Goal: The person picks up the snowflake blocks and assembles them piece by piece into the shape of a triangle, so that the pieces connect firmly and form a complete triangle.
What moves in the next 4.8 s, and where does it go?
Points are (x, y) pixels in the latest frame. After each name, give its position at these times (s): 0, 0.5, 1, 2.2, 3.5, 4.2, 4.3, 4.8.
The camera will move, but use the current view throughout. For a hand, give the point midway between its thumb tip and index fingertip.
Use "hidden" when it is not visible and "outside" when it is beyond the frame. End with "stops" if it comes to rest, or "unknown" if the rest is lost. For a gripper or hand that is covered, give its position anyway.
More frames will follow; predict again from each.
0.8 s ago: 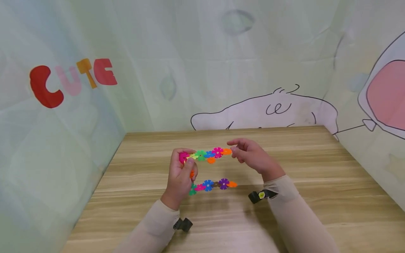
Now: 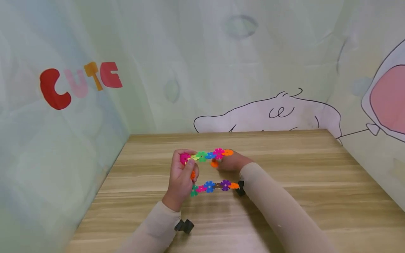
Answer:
multicolored snowflake block chain: (202, 157) (202, 157) (199, 156) (200, 157) (191, 152) (198, 154) (201, 154) (206, 159)
orange snowflake block: (215, 164) (221, 167) (233, 153) (239, 148) (224, 140) (232, 140) (234, 140) (238, 139)
left hand: (187, 154) (187, 154) (184, 154) (185, 154) (176, 151) (183, 154) (185, 155) (195, 159)
right hand: (207, 164) (215, 169) (223, 152) (229, 148) (220, 154) (216, 154) (217, 152) (224, 144)

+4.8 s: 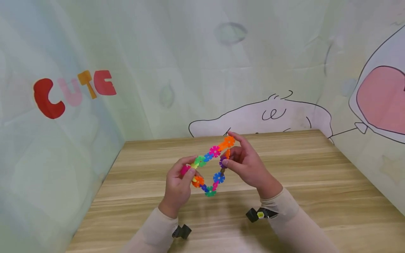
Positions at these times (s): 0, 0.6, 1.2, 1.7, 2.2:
multicolored snowflake block chain: (200, 162) (202, 164) (208, 167) (200, 159) (205, 161)
orange snowflake block: (230, 141) (231, 144) (231, 143) (212, 129) (216, 133)
left hand: (189, 162) (191, 165) (199, 165) (191, 158) (199, 162)
right hand: (217, 146) (218, 147) (220, 143) (217, 163) (220, 167)

